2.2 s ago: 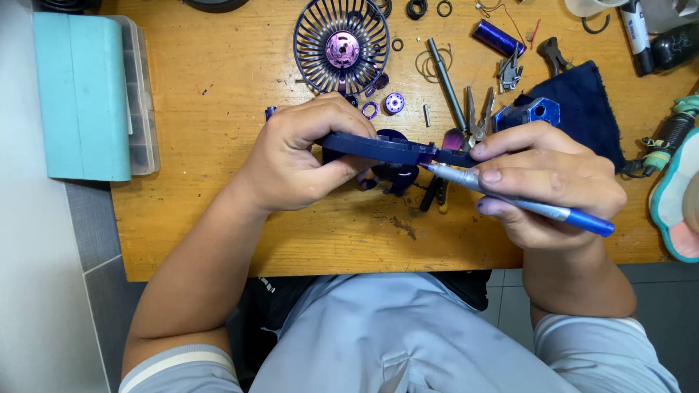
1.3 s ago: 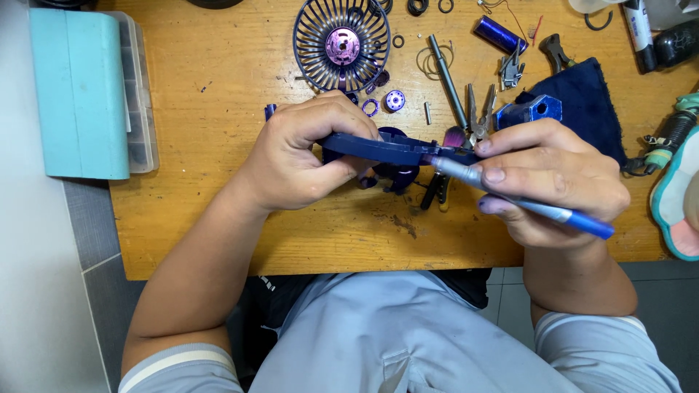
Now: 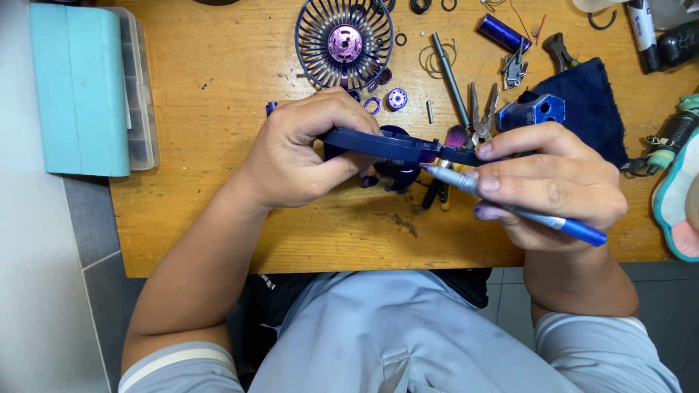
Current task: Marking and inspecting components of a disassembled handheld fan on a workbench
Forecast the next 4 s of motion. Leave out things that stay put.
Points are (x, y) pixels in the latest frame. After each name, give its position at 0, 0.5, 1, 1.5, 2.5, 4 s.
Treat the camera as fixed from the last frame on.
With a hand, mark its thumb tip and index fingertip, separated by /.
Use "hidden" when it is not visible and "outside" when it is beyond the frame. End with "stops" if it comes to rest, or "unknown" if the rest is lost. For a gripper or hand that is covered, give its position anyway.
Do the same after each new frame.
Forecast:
silver and blue marker pen: (513, 203) (513, 195) (514, 199) (528, 203) (523, 213) (530, 204)
left hand: (374, 148)/(369, 143) (373, 148)/(371, 145) (376, 149)/(372, 146) (373, 149)/(369, 146) (387, 151)/(384, 143) (383, 151)/(385, 145)
right hand: (476, 208)/(482, 188) (475, 195)/(484, 176) (478, 200)/(485, 184) (492, 211)/(495, 190) (485, 201)/(491, 188) (495, 197)/(497, 180)

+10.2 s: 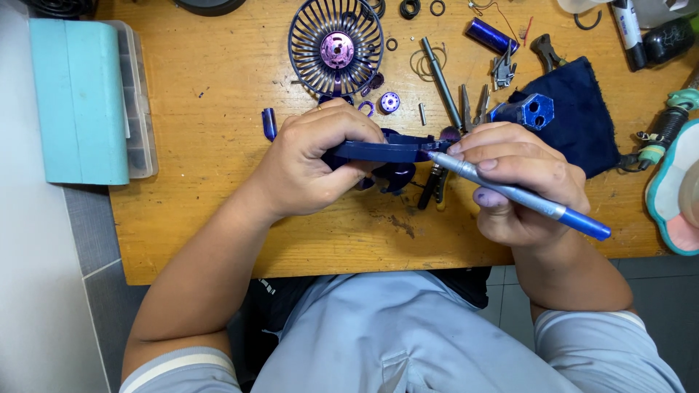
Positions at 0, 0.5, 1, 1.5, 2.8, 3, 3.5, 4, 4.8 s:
right hand: (482, 194)/(485, 170) (482, 199)/(484, 178) (474, 202)/(474, 181) (476, 199)/(478, 178) (473, 208)/(473, 185) (475, 197)/(477, 176) (482, 196)/(485, 171) (476, 198)/(476, 177) (479, 195)/(481, 172)

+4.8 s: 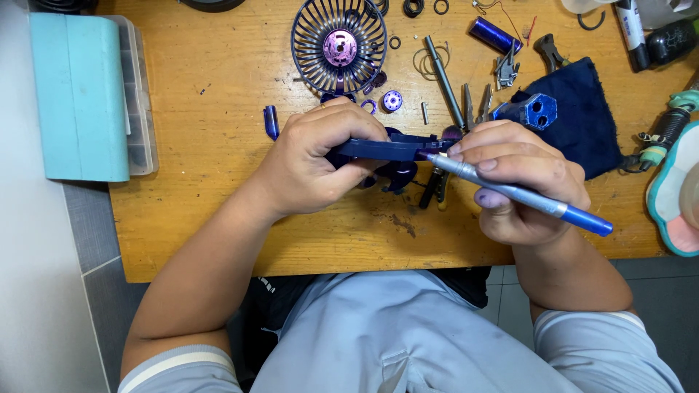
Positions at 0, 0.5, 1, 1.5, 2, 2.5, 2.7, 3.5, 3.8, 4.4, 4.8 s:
dark blue round fan housing: (390, 148) (390, 149) (389, 148) (386, 149) (385, 150) (385, 148) (384, 148) (389, 150) (389, 151) (394, 160) (406, 150)
silver and blue marker pen: (517, 192) (514, 198) (512, 193) (511, 190) (518, 192) (513, 189) (519, 189) (516, 193) (515, 189) (497, 154) (527, 153)
left hand: (383, 153)/(382, 149) (385, 154)/(382, 149) (384, 153)/(383, 148) (375, 155)/(380, 149) (378, 156)/(387, 151) (378, 156)/(388, 151) (377, 156)/(387, 151) (381, 160)/(390, 152) (383, 158)/(390, 152) (394, 171)/(388, 145) (378, 154)/(381, 140)
right hand: (482, 194)/(484, 171) (478, 201)/(479, 181) (477, 196)/(476, 172) (478, 194)/(476, 170) (485, 198)/(476, 175) (475, 194)/(473, 171) (480, 198)/(474, 173) (481, 198)/(475, 175) (482, 196)/(476, 173) (438, 175)/(473, 156) (455, 169)/(507, 160)

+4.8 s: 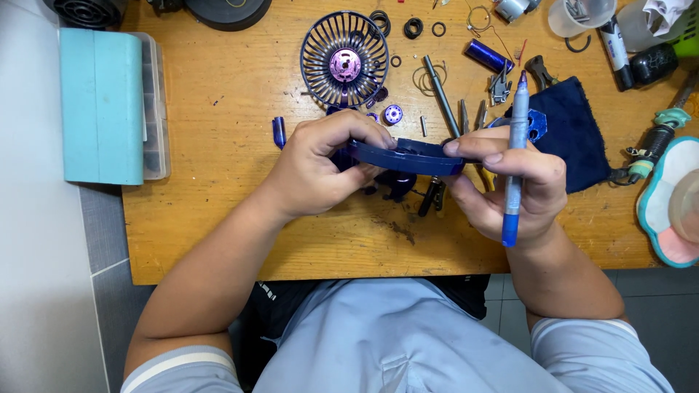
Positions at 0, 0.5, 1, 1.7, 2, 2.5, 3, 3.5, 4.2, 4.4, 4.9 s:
dark blue round fan housing: (405, 158) (406, 161) (401, 158) (398, 151) stops
silver and blue marker pen: (516, 162) (556, 191) (552, 208) (537, 208) (531, 206) (532, 200) (536, 199) (532, 201) (530, 204) (524, 207) (525, 201)
left hand: (379, 162)/(382, 149) (370, 165)/(381, 153) (375, 156)/(376, 149) (377, 150)/(373, 143) (377, 151)/(371, 141) (371, 152)/(371, 140) (376, 152)/(372, 141) (374, 152)/(372, 139) (367, 153)/(372, 141) (363, 153)/(372, 140) (372, 152)/(374, 140)
right hand: (451, 176)/(497, 167) (536, 197)/(532, 176) (524, 208)/(517, 181) (505, 204)/(498, 182) (498, 201)/(491, 177) (500, 195)/(491, 174) (504, 194)/(496, 172) (504, 199)/(493, 175) (496, 201)/(489, 182) (489, 206)/(482, 187) (495, 199)/(487, 177)

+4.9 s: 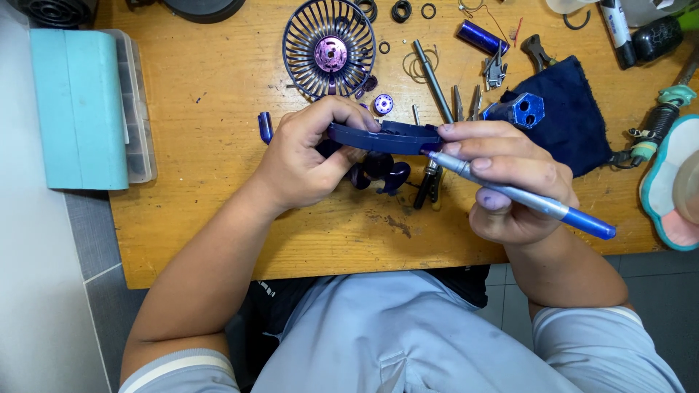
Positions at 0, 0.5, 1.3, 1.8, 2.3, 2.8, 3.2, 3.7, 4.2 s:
right hand: (488, 192)/(480, 168) (499, 190)/(489, 166) (493, 187)/(483, 163) (494, 194)/(482, 167) (482, 195)/(471, 172) (494, 187)/(482, 161) (489, 196)/(479, 172) (485, 195)/(475, 168) (502, 191)/(484, 167)

